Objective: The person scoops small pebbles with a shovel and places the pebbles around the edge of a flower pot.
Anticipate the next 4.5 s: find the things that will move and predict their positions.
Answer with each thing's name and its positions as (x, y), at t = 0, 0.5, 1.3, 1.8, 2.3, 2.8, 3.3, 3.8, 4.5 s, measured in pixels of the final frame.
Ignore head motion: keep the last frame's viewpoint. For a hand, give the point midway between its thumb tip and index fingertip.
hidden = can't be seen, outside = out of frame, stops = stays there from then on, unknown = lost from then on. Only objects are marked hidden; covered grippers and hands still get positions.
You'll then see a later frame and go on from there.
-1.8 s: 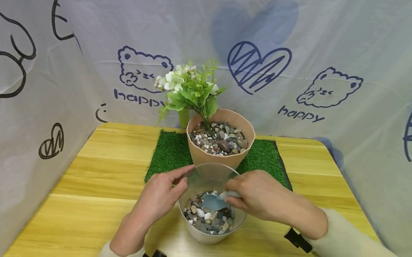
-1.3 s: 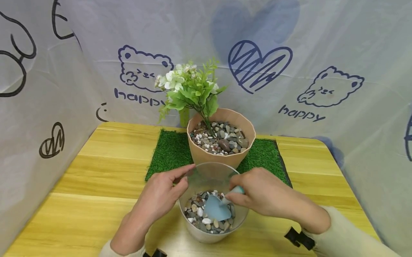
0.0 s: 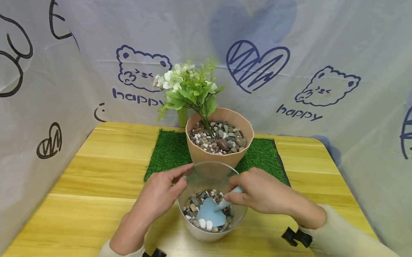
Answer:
small light blue shovel: (214, 210) (215, 209) (219, 213) (214, 212) (213, 201) (217, 197) (221, 196) (228, 187) (262, 137)
scoop of white pebbles: (205, 224) (205, 224) (206, 226) (200, 222) (193, 211) (197, 206) (199, 203) (205, 192) (239, 135)
right hand: (223, 193) (225, 193) (224, 190) (225, 189) (230, 180) (237, 177) (242, 176) (253, 168) (284, 131)

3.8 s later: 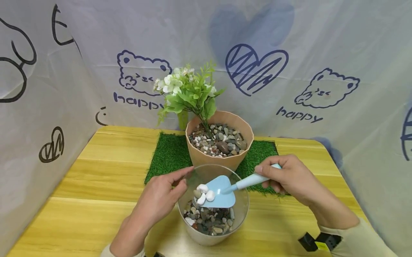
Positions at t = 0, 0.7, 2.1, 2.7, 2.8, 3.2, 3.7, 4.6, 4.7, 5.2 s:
small light blue shovel: (228, 190) (262, 139) (264, 136) (249, 138) (242, 149) (216, 192) (211, 206) (224, 213) stops
scoop of white pebbles: (205, 194) (238, 137) (234, 142) stops
right hand: (253, 171) (283, 133) (282, 127) (274, 134) (268, 144) (229, 183) (220, 195) (225, 200) (225, 199) (225, 197)

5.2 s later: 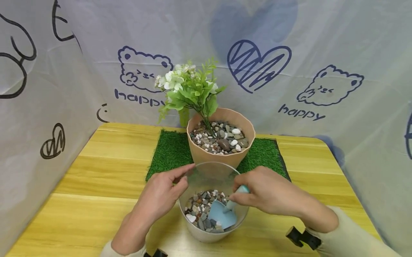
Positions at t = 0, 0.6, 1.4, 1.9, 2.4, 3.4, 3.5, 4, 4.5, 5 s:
small light blue shovel: (225, 212) (219, 212) (215, 203) (220, 194) (222, 204) (212, 205) (212, 206) (212, 211) (214, 213) (216, 207)
right hand: (227, 195) (227, 191) (236, 181) (236, 179) (231, 193) (222, 189) (221, 190) (222, 195) (226, 195) (236, 186)

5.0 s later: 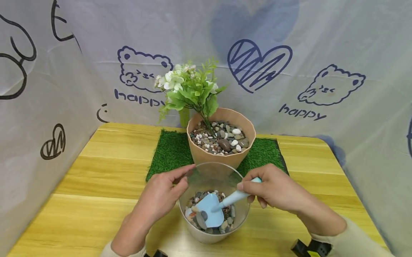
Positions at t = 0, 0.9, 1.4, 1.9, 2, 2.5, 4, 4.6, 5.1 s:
small light blue shovel: (216, 208) (222, 204) (226, 199) (237, 177) (244, 169) (260, 137) (260, 124) (224, 183) (213, 188)
scoop of gray and tan pebbles: (200, 216) (200, 213) (203, 206) (213, 179) (217, 169) (236, 136) hidden hidden hidden
right hand: (236, 186) (246, 184) (251, 180) (267, 162) (271, 157) (282, 130) (278, 112) (238, 173) (221, 184)

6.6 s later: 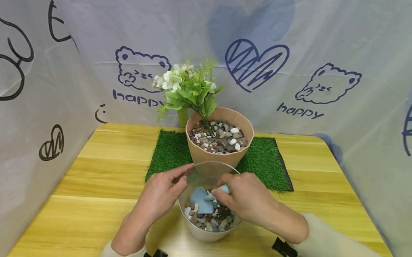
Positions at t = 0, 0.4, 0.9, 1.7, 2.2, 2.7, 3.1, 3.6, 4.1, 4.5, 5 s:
small light blue shovel: (205, 199) (206, 200) (208, 207) (221, 190) (214, 202) (214, 208) (211, 208) (214, 204) (218, 200) (226, 190) (250, 129)
scoop of gray-brown pebbles: hidden hidden hidden hidden hidden hidden hidden (192, 216) (191, 211) (200, 196) (223, 127)
right hand: (215, 188) (217, 187) (220, 191) (230, 185) (221, 190) (224, 191) (223, 191) (233, 182) (242, 180) (255, 170) (273, 122)

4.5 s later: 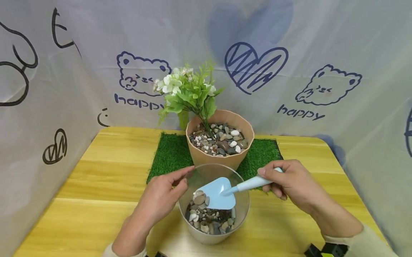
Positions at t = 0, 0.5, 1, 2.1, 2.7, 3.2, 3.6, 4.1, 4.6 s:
small light blue shovel: (226, 192) (250, 131) (243, 117) (245, 130) (220, 187) (210, 206) (210, 209) (212, 208) (226, 197)
scoop of gray-brown pebbles: (200, 198) (223, 129) (225, 121) hidden hidden hidden hidden hidden hidden
right hand: (255, 172) (273, 123) (257, 111) (264, 123) (232, 177) (218, 193) (221, 191) (227, 186) (231, 184)

